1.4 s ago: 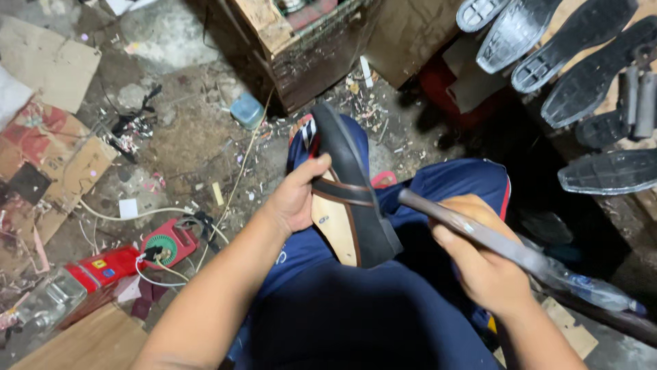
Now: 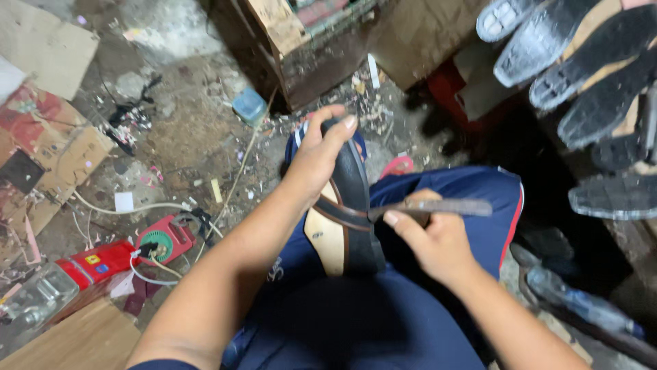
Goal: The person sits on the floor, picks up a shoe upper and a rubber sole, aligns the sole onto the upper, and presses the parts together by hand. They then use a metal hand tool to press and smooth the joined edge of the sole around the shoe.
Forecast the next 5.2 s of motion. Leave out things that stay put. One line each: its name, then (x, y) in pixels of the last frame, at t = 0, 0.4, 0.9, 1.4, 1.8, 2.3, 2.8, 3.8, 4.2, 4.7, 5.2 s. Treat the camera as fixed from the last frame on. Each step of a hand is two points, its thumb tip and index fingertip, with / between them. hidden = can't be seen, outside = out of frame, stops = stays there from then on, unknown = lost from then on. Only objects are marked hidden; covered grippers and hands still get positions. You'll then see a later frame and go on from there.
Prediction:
black shoe with brown strap: (345, 201) (345, 203) (345, 199) (348, 200) (356, 204) (393, 210) (433, 262) (340, 202) (341, 209) (347, 216) (377, 226)
metal cobbler's hammer: (429, 209) (413, 180) (433, 201) (419, 124) (430, 120) (518, 250) (628, 258) (425, 238) (409, 215) (417, 222) (469, 204)
left hand: (348, 122)/(348, 115) (348, 123)/(351, 134) (320, 106)/(346, 123) (330, 112)/(343, 127) (379, 170)/(357, 128) (416, 247)/(390, 167) (440, 287)/(446, 214) (350, 107)/(359, 136) (366, 111)/(370, 140) (373, 123)/(380, 146) (388, 161)/(401, 170)
right hand: (390, 219)/(399, 216) (384, 200)/(386, 202) (394, 207)/(403, 203) (378, 141)/(390, 145) (394, 137)/(398, 139) (438, 241)/(458, 229) (511, 266)/(543, 247) (393, 235)/(405, 191) (378, 204)/(394, 175) (384, 210)/(405, 183) (421, 214)/(472, 155)

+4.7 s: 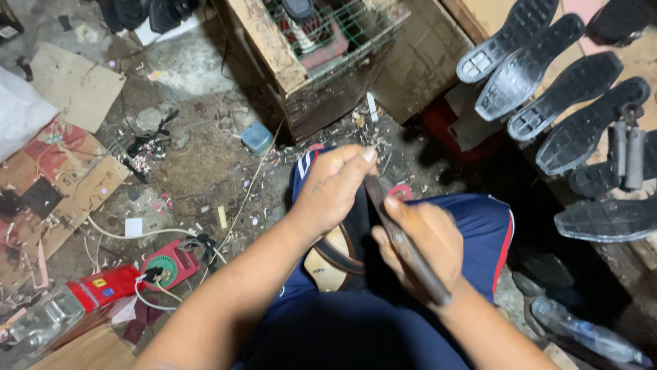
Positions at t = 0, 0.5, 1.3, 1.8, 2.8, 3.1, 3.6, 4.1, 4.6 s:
black shoe with brown strap: (344, 238) (369, 246) (386, 216) (386, 234) (383, 182) (364, 159) (348, 174) (376, 212) (378, 240)
metal cobbler's hammer: (406, 243) (453, 226) (472, 301) (447, 295) (473, 179) (456, 183) (480, 202) (489, 257) (494, 244)
left hand: (367, 155)/(374, 175) (377, 187)/(391, 196) (401, 248)/(404, 202) (406, 252)/(406, 214) (399, 215)/(400, 153) (386, 188)/(387, 135) (344, 94)/(370, 132) (381, 159)/(388, 186) (402, 285)/(390, 183)
right hand: (377, 232)/(393, 207) (411, 237)/(454, 183) (431, 291)/(461, 258) (414, 263)/(433, 232) (444, 167)/(451, 159) (437, 201)/(458, 171) (431, 204)/(441, 172) (414, 252)/(421, 239) (456, 256)/(458, 242)

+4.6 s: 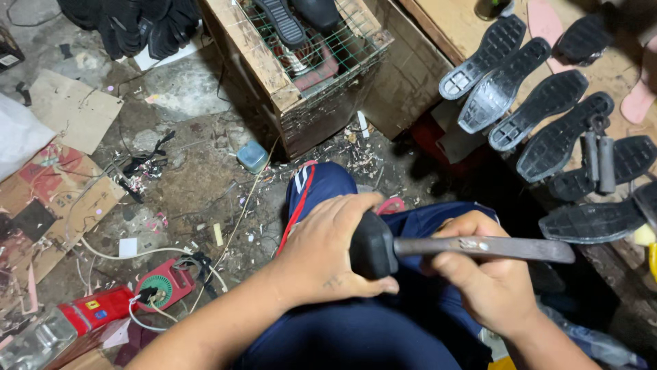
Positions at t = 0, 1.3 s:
black shoe with brown strap: (372, 247) (354, 216)
metal cobbler's hammer: (480, 248) (460, 282)
left hand: (396, 290)/(380, 193) (402, 265)/(407, 207)
right hand: (446, 261)/(447, 248) (436, 277)/(435, 246)

